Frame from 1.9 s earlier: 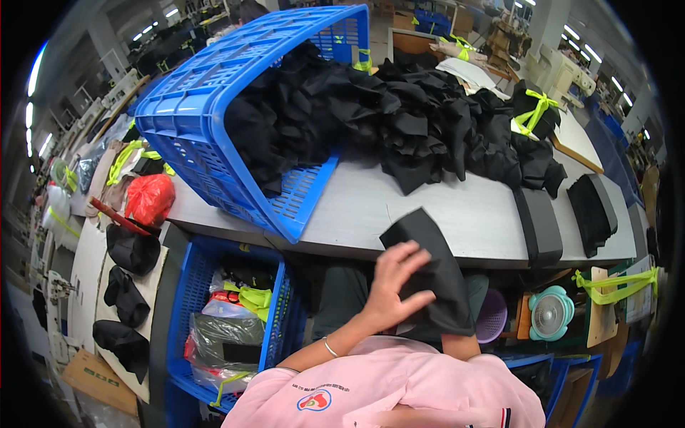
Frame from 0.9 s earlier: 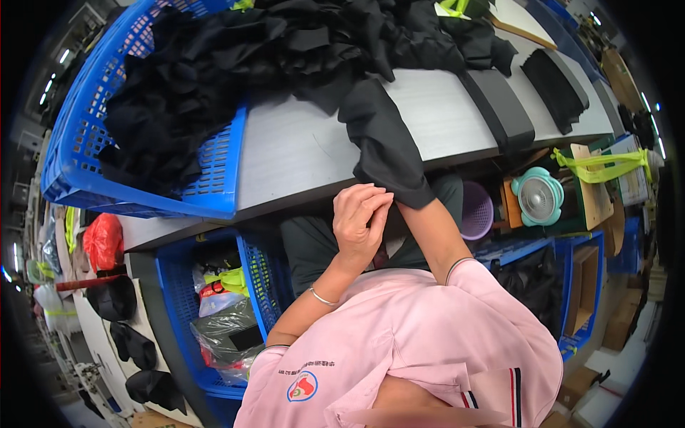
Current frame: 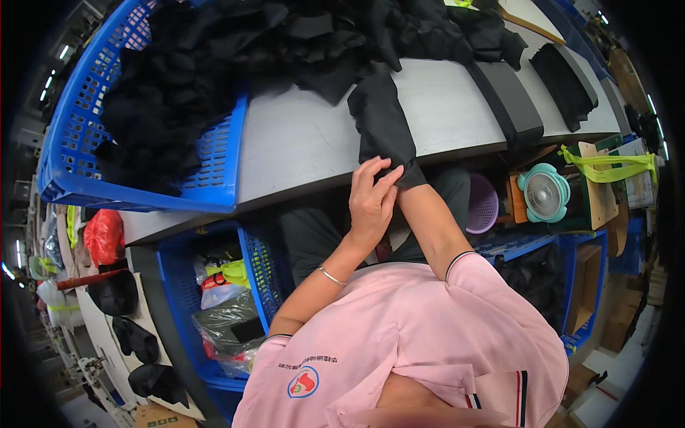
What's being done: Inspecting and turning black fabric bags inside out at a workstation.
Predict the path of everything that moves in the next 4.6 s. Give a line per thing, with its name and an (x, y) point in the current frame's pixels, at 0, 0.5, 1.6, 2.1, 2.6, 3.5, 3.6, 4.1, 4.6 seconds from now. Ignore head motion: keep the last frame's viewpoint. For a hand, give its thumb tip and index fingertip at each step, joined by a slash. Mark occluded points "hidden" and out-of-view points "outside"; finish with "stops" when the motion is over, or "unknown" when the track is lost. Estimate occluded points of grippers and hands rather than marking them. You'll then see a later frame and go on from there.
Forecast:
black fabric bag: (383, 126) (337, 137) (335, 222) (364, 271) (356, 167) (324, 222) (327, 215) (327, 194) (346, 154)
left hand: (390, 188)/(397, 169) (302, 109)/(313, 107) (327, 157)/(326, 161) (379, 232)/(390, 219) (358, 177)/(367, 157) (346, 143)/(338, 121) (340, 152)/(332, 129) (348, 191)/(345, 167) (344, 188)/(348, 174)
right hand: (376, 101)/(369, 95) (314, 151)/(308, 141) (377, 179)/(367, 165) (399, 149)/(403, 164) (343, 224)/(329, 221) (359, 200)/(362, 201) (391, 174)/(384, 182) (380, 164)/(373, 147) (426, 132)/(432, 136)

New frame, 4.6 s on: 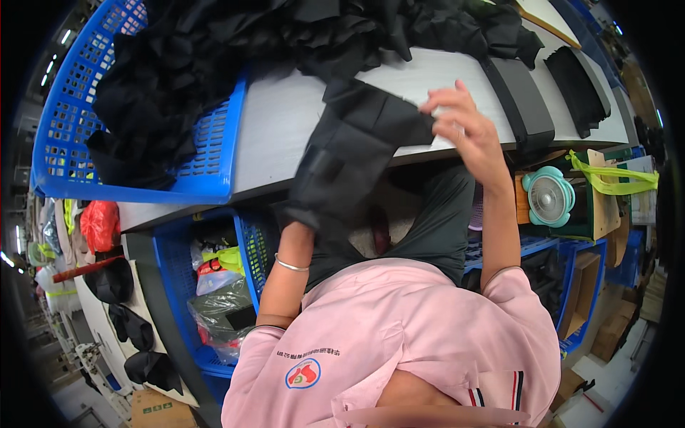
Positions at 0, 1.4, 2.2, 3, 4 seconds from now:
black fabric bag: (348, 150) (416, 93) (405, 96) (407, 107) (407, 107)
dark gray insert panel: hidden hidden (524, 96) (518, 96) (402, 194)
left hand: (345, 181)/(349, 166) (420, 153)/(413, 145) (360, 126)/(344, 101) (400, 188)/(406, 173) (412, 193)/(417, 176)
right hand: (436, 129)/(441, 134) (404, 149)/(411, 145) (444, 135)/(451, 115) (503, 131)/(507, 135) (438, 225)/(443, 225)

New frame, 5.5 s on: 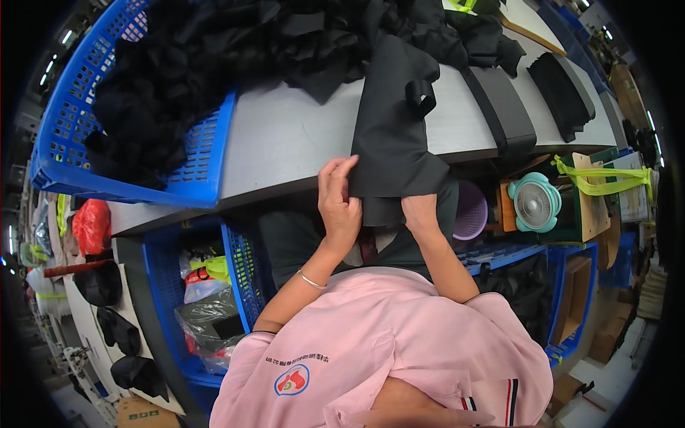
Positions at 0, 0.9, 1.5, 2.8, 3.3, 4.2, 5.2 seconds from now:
black fabric bag: (394, 123) (390, 128) (387, 125) (423, 122) (400, 109) (397, 127) (351, 171)
left hand: (353, 192)/(355, 159) (387, 200)/(396, 162) (388, 201)/(397, 154) (376, 180)/(386, 173) (384, 171)/(390, 180) (373, 194)/(351, 176) (332, 181)/(342, 179)
right hand: (394, 174)/(399, 156) (423, 154)/(401, 152) (419, 152)/(405, 145) (385, 169)/(388, 166) (382, 147)/(382, 148) (378, 185)/(383, 191) (423, 173)/(420, 170)

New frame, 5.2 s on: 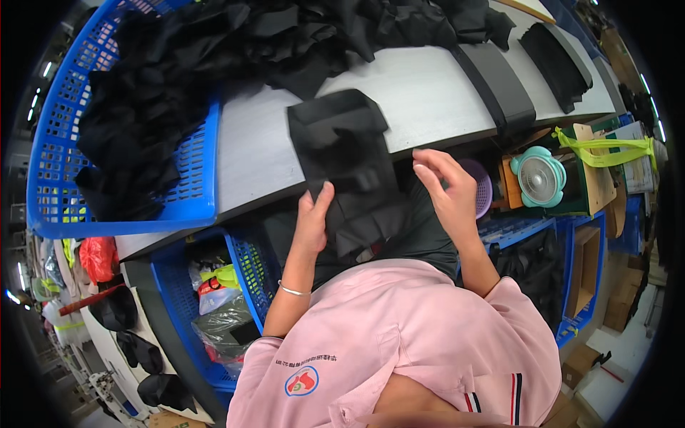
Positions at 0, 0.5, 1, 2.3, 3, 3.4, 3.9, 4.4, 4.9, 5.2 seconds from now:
black fabric bag: (346, 171) (347, 202) (308, 211) (321, 178) (375, 194) (532, 266) (552, 362) hidden hidden hidden
black fabric bag: hidden hidden hidden hidden hidden hidden hidden hidden (365, 31) (351, 72)
left hand: (328, 182)/(338, 177) (327, 212)/(331, 198) (273, 207)/(285, 197) (322, 227)/(327, 205) (358, 249)/(360, 227) (377, 236)/(377, 222) (339, 219)/(338, 214) (298, 232)/(293, 232) (314, 247)/(313, 258) (336, 233)/(319, 215)
right hand: (420, 166)/(417, 163) (366, 190)/(361, 180) (350, 207)/(344, 200) (405, 182)/(394, 168) (423, 238)/(427, 226) (526, 288)/(529, 288) (534, 369)/(528, 371) (499, 222)/(512, 212) (371, 78)/(369, 64) (370, 120)/(366, 111)

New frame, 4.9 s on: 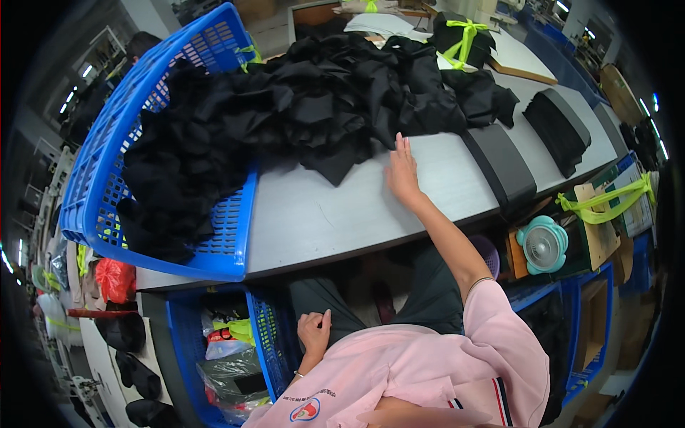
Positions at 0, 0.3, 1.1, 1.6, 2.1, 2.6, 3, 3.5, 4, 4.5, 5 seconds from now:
black fabric bag: (387, 120) (374, 161) (400, 218) (404, 256) (402, 278) (426, 231) (396, 220) (326, 242) (373, 255) (361, 289) (381, 311)
left hand: (328, 313)/(326, 324) (351, 303)/(338, 286) (427, 275)/(434, 268) (384, 250)/(354, 215) (364, 242)/(365, 237) (440, 309)/(434, 278) (368, 229)/(381, 227) (284, 191)/(293, 190) (375, 253)/(375, 245) (335, 240)/(340, 240) (364, 288)/(378, 287)
right hand: (391, 164)/(390, 151) (388, 206)/(386, 199) (412, 211)/(409, 202) (392, 192)/(381, 180) (371, 222)/(366, 215) (425, 167)/(417, 162) (386, 191)/(374, 181) (358, 293)/(348, 284) (386, 240)/(394, 215) (377, 277)/(368, 264) (373, 269)/(368, 269)

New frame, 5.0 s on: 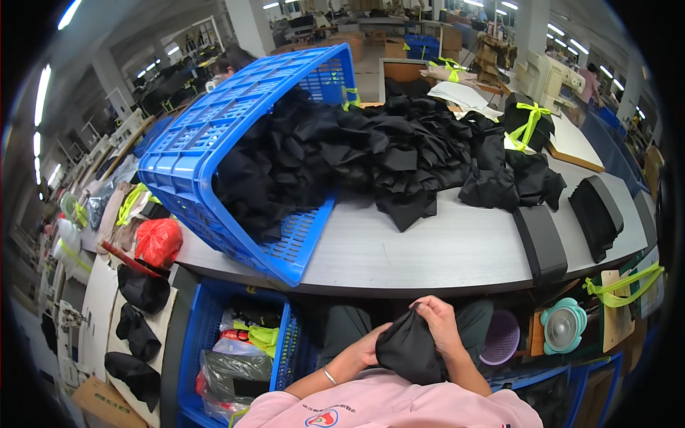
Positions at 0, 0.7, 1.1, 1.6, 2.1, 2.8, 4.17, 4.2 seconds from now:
black fabric bag: (411, 348) (422, 351) (391, 325) (373, 315) (377, 315) (377, 300) (453, 246) (456, 245)
left hand: (400, 325)/(413, 328) (416, 360)/(426, 353) (420, 247)/(428, 243) (392, 282)/(375, 252) (388, 302)/(380, 271) (385, 305)/(379, 277) (419, 290)/(422, 281) (423, 291)/(426, 281)
right hand: (416, 307)/(412, 306) (374, 305)/(381, 306) (353, 347)/(352, 344) (400, 299)/(418, 271) (413, 295)/(416, 295) (439, 296)/(460, 266) (499, 232)/(501, 222) (504, 227)/(507, 217)

